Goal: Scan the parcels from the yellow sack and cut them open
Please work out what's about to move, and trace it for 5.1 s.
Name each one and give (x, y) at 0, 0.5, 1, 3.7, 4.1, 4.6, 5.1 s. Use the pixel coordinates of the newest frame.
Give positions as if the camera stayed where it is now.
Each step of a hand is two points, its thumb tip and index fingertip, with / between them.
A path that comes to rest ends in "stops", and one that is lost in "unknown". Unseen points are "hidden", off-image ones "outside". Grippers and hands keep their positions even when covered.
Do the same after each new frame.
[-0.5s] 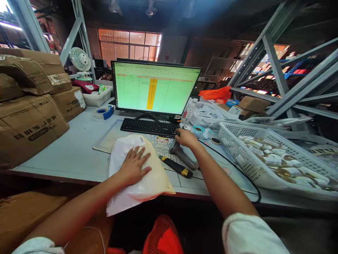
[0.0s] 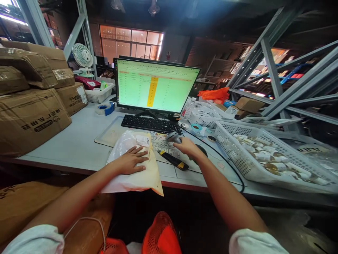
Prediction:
grey barcode scanner: (176, 140) (163, 136) (179, 142) (184, 148) stops
left hand: (145, 169)/(150, 160) (145, 170)/(150, 160) (121, 143)/(115, 139) (54, 160)/(56, 161) (124, 117)/(125, 120) (129, 123)/(131, 121) (130, 124)/(131, 123)
right hand: (173, 144)/(175, 145) (165, 143)/(165, 143) (175, 145)/(181, 145) (202, 141)/(201, 139) (196, 147)/(197, 143) (195, 149)/(195, 145) (195, 149)/(194, 145)

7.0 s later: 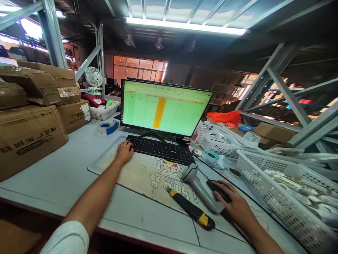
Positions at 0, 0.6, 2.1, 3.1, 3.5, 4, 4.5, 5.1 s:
right hand: (215, 191)/(211, 182) (214, 191)/(210, 183) (217, 190)/(214, 182) (217, 190)/(214, 182) (218, 190)/(214, 182) (219, 190)/(215, 183) (218, 190)/(219, 183) (218, 190)/(220, 183)

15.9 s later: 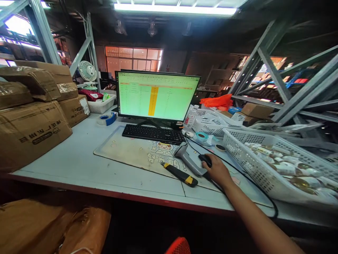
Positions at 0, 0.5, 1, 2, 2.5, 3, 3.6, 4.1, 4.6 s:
grey barcode scanner: (189, 159) (189, 159) (189, 159) (183, 173) (164, 170) (193, 160) (202, 166) stops
black computer mouse: (205, 160) (205, 160) (205, 161) (212, 165) stops
small brown cardboard box with label: hidden hidden (50, 169) (97, 159) (97, 159) (96, 155) (97, 152) (98, 149) (114, 152)
right hand: (203, 161)/(203, 156) (203, 161)/(203, 156) (198, 155)/(199, 147) (183, 184)/(181, 181) (165, 176)/(162, 170) (186, 158)/(191, 155) (166, 141)/(169, 139) (166, 142)/(169, 140) (167, 171)/(166, 166)

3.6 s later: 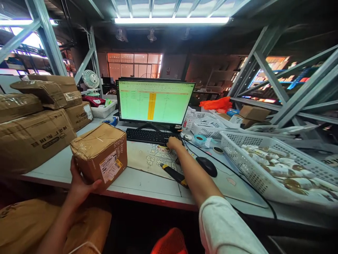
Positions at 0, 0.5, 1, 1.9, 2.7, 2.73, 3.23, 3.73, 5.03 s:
black and yellow utility knife: (175, 174) (175, 174) (173, 174) (147, 170) (169, 183) (168, 182) (141, 150) (139, 170) hidden
small brown cardboard box with label: (100, 155) (101, 152) (115, 155) (112, 159) (99, 154) (99, 154) (105, 151) stops
left hand: (102, 178)/(72, 156) (95, 161)/(85, 131) (122, 134)/(122, 134) (100, 134)/(101, 133) (130, 186)/(129, 171) (128, 183)/(128, 172) (104, 139)/(99, 132) (104, 139)/(100, 132) (110, 155)/(104, 147)
right hand: (165, 144)/(168, 142) (165, 145)/(168, 143) (165, 173)/(165, 168) (135, 149)/(135, 155) (157, 162)/(159, 166) (155, 161)/(158, 164) (128, 139)/(132, 141) (125, 153)/(127, 153) unknown

